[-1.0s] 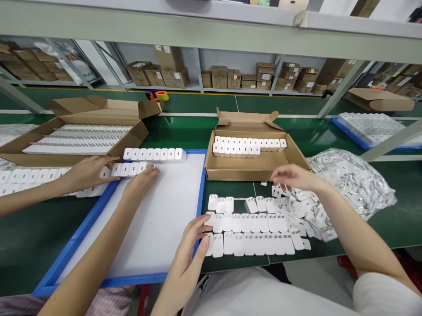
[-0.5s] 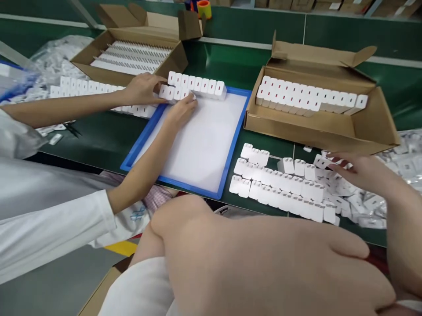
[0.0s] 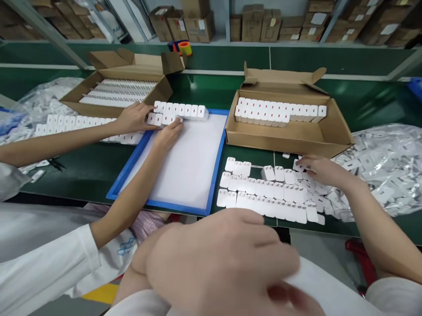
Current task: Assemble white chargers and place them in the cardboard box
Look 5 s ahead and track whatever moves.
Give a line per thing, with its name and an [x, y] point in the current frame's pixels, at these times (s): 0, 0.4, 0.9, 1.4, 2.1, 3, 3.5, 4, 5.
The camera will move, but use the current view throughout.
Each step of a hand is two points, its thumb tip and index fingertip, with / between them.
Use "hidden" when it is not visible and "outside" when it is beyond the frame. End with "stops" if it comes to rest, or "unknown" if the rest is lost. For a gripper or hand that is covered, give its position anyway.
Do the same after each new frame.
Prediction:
white charger body: [268, 173] [270, 172] [270, 177] [271, 185] [255, 195] [256, 189] [267, 190] stops
white slotted charger cap: [299, 165] [299, 165] [320, 155] [289, 187] [276, 199] [263, 188] [269, 194] stops
right hand: [310, 168]/[297, 164] [306, 168]/[295, 167] [323, 163]/[319, 149] [294, 199]/[294, 168] [257, 201]/[258, 187] [270, 195]/[260, 177] [275, 200]/[275, 175] [271, 191]/[269, 182] [277, 190]/[275, 186]

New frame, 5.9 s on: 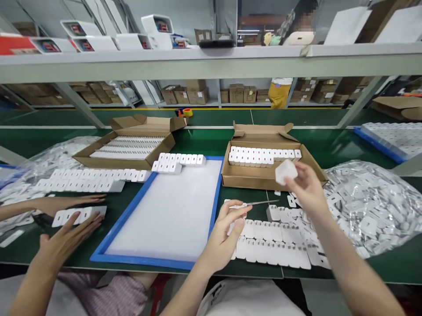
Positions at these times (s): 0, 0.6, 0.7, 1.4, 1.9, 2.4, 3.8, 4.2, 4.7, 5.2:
white charger body: [286, 172] [276, 162] stops
white charger body: [273, 213] [273, 213] [273, 213] [271, 208] [259, 216] [258, 233] [242, 227] [240, 231] [243, 228] [249, 229]
white slotted charger cap: hidden hidden hidden hidden hidden hidden [291, 198] [289, 195] [249, 229] [253, 231]
left hand: [242, 220]/[252, 209] [229, 222]/[236, 217] [231, 223]/[238, 218] [239, 221]/[246, 215] [243, 220]/[258, 213] [248, 225]/[261, 218] [242, 217]/[252, 219] [239, 216]/[252, 218] [242, 217]/[254, 216] [246, 223]/[255, 216]
right hand: [281, 177]/[288, 164] [277, 147]/[277, 147] [277, 146]/[278, 147] [262, 211]/[265, 203] [271, 220]/[261, 206] [274, 236]/[263, 223] [288, 200]/[292, 198] [291, 200]/[292, 197] [263, 236]/[250, 235] [263, 229]/[257, 212]

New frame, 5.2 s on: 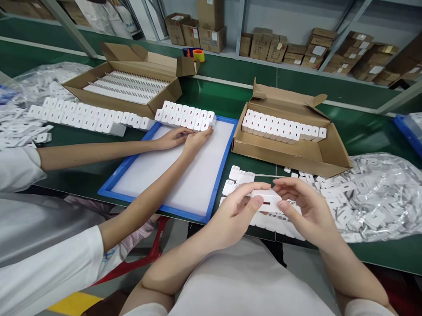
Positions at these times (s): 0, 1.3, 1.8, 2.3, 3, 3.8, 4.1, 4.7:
white charger body: [266, 200] [265, 197] [267, 198] [264, 197] [260, 186] [309, 137] [304, 137] [304, 137]
white charger body: [288, 191] [288, 191] [288, 191] [288, 191] [288, 191] [288, 191] [288, 191] [284, 181]
white slotted charger cap: [266, 203] [264, 205] [264, 206] [260, 206] [257, 194] [295, 148] [304, 137] [304, 137]
left hand: [264, 194]/[271, 189] [261, 199]/[274, 191] [263, 199]/[269, 186] [264, 200]/[270, 188] [260, 189]/[267, 177] [237, 182]/[240, 175] [235, 182]/[239, 176] [254, 187]/[258, 183]
right hand: [277, 203]/[275, 185] [269, 208]/[267, 186] [274, 206]/[269, 188] [274, 201]/[267, 192] [269, 196]/[267, 174] [308, 119]/[306, 122] [310, 128]/[309, 130] [285, 180]/[282, 175]

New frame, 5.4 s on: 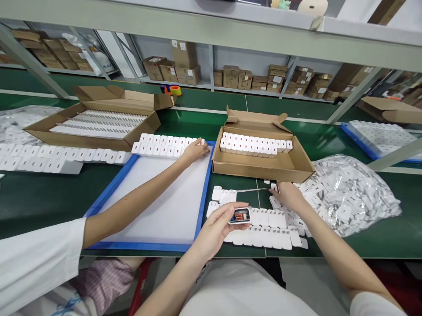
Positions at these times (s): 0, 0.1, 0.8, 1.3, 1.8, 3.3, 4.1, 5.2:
white charger body: [239, 216] [239, 217] [236, 215] [236, 214] [235, 215] [240, 218] [245, 200] [271, 151]
white slotted charger cap: [274, 187] [273, 187] [257, 205] [242, 211] [241, 218] [241, 207] [249, 205] hidden
left hand: [237, 206]/[247, 206] [238, 207]/[247, 207] [233, 201]/[248, 204] [239, 208]/[247, 204] [235, 212]/[246, 206] [234, 204]/[234, 219] [239, 211]/[236, 198] [217, 196]/[221, 189]
right hand: [272, 189]/[277, 190] [270, 191]/[276, 190] [266, 211]/[258, 204] [259, 224]/[242, 219] [246, 219]/[240, 205] [245, 203]/[249, 222] [251, 205]/[243, 188] [266, 160]/[263, 155]

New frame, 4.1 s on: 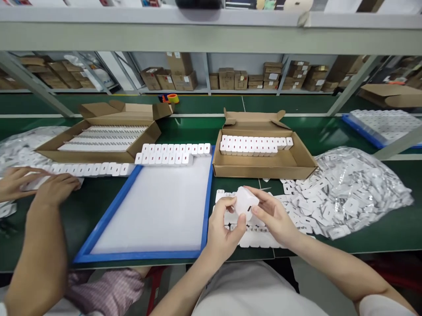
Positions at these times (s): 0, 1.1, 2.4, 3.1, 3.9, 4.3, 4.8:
white charger body: [245, 203] [271, 150] [281, 149] stops
white charger body: [234, 199] [234, 199] [243, 222] [239, 226] [229, 218] [243, 220] [242, 223]
white slotted charger cap: [251, 208] hidden [281, 148] stops
white slotted charger cap: hidden hidden hidden hidden [279, 199] [271, 206] [243, 223]
left hand: [242, 214]/[238, 201] [219, 200]/[222, 193] [231, 217]/[245, 208] [235, 226]/[246, 214] [228, 210]/[241, 206] [234, 207]/[251, 209] [235, 211]/[254, 211]
right hand: [252, 208]/[244, 190] [265, 160]/[263, 155] [257, 222]/[256, 226] [249, 232]/[240, 237] [281, 198]/[276, 196] [278, 213]/[270, 207] [257, 231]/[241, 226]

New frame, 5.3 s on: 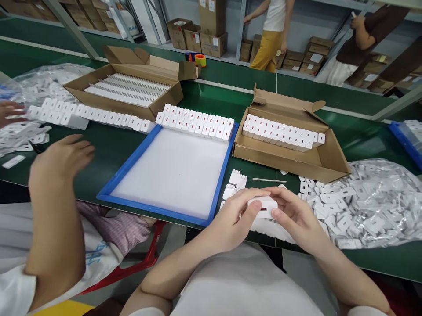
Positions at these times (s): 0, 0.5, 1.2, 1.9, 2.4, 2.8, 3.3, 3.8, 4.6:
white charger body: [263, 206] [257, 202] [260, 201] [272, 191] [339, 146] [323, 146] [330, 143] stops
white slotted charger cap: [264, 210] [258, 209] [259, 201] [272, 196] [342, 148] [324, 144] [330, 142] stops
left hand: [260, 200]/[271, 195] [258, 202]/[266, 190] [257, 193]/[267, 192] [258, 195]/[267, 183] [262, 210]/[267, 183] [250, 212]/[255, 189] [233, 188]/[239, 179] [241, 188]/[246, 181] [278, 213]/[283, 198]
right hand: [269, 212]/[263, 195] [268, 209]/[265, 189] [270, 199]/[265, 194] [272, 198]/[275, 179] [337, 145]/[334, 141] [316, 133]/[315, 135] [320, 143]/[315, 142] [282, 201]/[278, 203] [294, 220]/[313, 210]

